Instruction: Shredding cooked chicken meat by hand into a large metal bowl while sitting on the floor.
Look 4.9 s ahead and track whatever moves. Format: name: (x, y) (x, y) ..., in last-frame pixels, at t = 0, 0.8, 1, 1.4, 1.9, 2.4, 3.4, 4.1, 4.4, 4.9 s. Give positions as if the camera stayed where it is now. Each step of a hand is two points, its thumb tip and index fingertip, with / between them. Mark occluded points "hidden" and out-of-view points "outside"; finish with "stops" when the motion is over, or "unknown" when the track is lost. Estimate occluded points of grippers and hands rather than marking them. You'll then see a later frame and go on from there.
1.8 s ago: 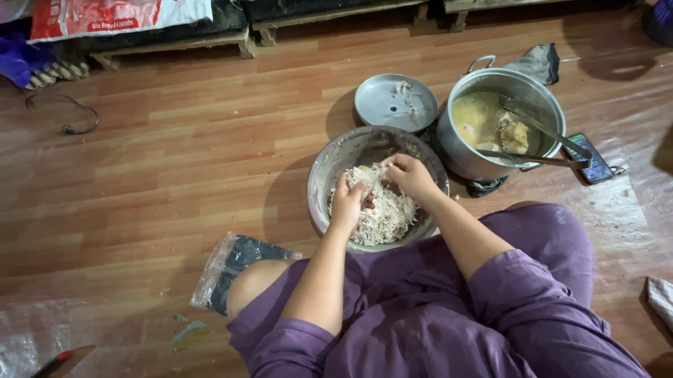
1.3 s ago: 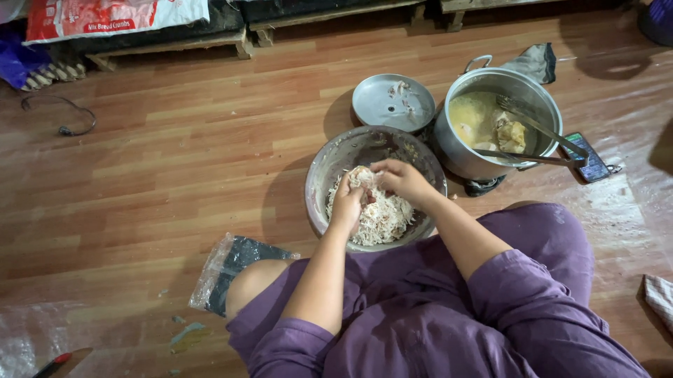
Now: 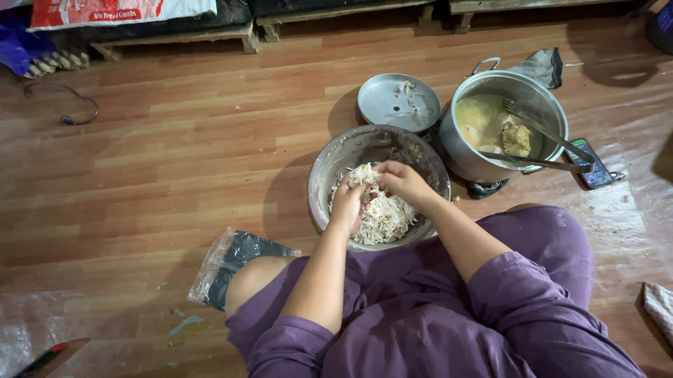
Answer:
right hand: (378, 178)/(375, 173) (384, 173)/(381, 169) (377, 184)/(375, 178) (387, 173)/(379, 168) (394, 171)/(388, 165) (392, 171)/(385, 164) (380, 180)/(374, 177) (389, 170)/(384, 167) (380, 175)/(379, 175) (372, 193)/(373, 183)

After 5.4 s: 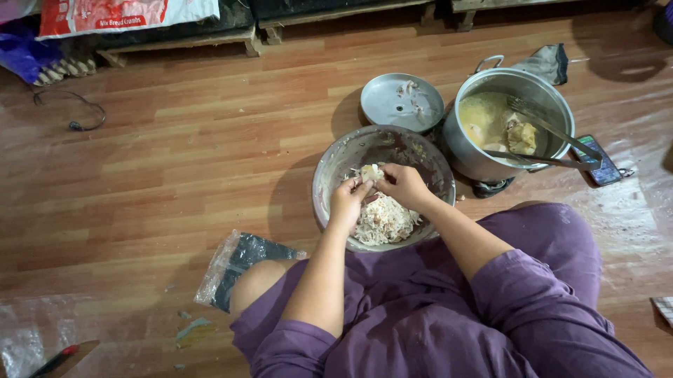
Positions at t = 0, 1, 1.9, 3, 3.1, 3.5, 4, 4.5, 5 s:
left hand: (370, 182)/(368, 176) (377, 182)/(372, 177) (352, 188)/(349, 177) (358, 184)/(355, 188) (358, 182)/(354, 187) (371, 182)/(364, 178) (373, 185)/(368, 188) stops
right hand: (377, 185)/(378, 176) (379, 188)/(381, 178) (397, 164)/(396, 161) (386, 173)/(386, 169) (398, 162)/(395, 164) (381, 184)/(375, 177) (383, 182)/(382, 169) (385, 176)/(383, 166) (383, 183)/(380, 177)

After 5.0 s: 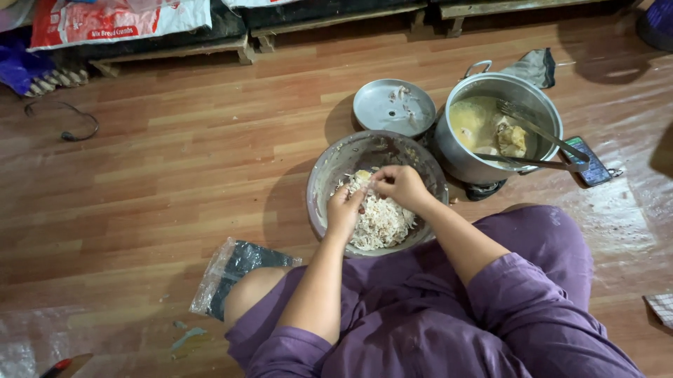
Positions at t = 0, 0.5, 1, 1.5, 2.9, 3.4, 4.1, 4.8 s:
left hand: (363, 191)/(362, 193) (354, 189)/(353, 187) (351, 189)/(349, 186) (358, 187)/(359, 184) (358, 189)/(361, 192) (350, 192)/(355, 190) (350, 190)/(344, 183) (357, 194)/(343, 184)
right hand: (374, 189)/(370, 184) (387, 176)/(381, 175) (386, 179)/(379, 172) (373, 193)/(368, 180) (370, 195)/(368, 191) (371, 190)/(369, 187) (378, 179)/(374, 174) (381, 187)/(365, 178)

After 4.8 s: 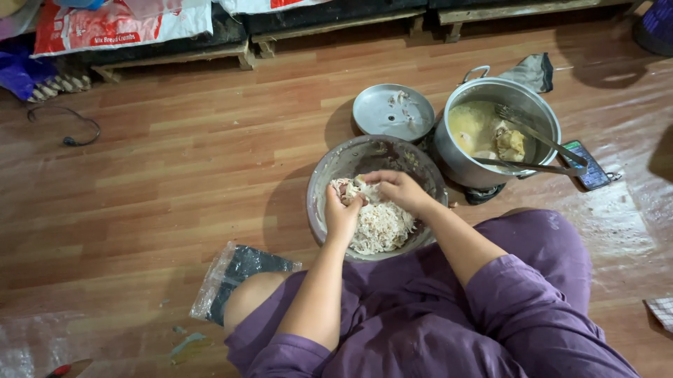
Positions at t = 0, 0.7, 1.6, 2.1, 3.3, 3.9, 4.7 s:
left hand: (358, 198)/(344, 188) (359, 200)/(354, 188) (360, 191)/(355, 189) (358, 195)/(347, 186) (360, 189)/(364, 195) (366, 203)/(367, 202) (357, 191)/(353, 188)
right hand: (382, 190)/(365, 181) (367, 199)/(363, 190) (374, 194)/(369, 191) (381, 192)/(371, 191) (371, 193)/(369, 187) (373, 193)/(370, 189) (387, 176)/(381, 175)

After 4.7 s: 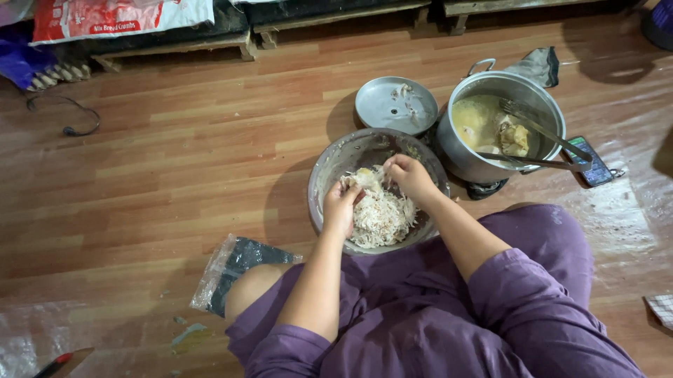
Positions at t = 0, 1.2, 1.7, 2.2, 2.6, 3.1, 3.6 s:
left hand: (359, 183)/(355, 180) (364, 183)/(359, 181) (366, 182)/(365, 183) (357, 194)/(350, 186) (365, 189)/(348, 195) (352, 185)/(360, 190) (357, 193)/(357, 201)
right hand: (390, 169)/(383, 168) (369, 190)/(367, 184) (377, 185)/(375, 179) (377, 183)/(374, 183) (410, 192)/(412, 197) (408, 212)/(405, 205) (402, 201)/(401, 193)

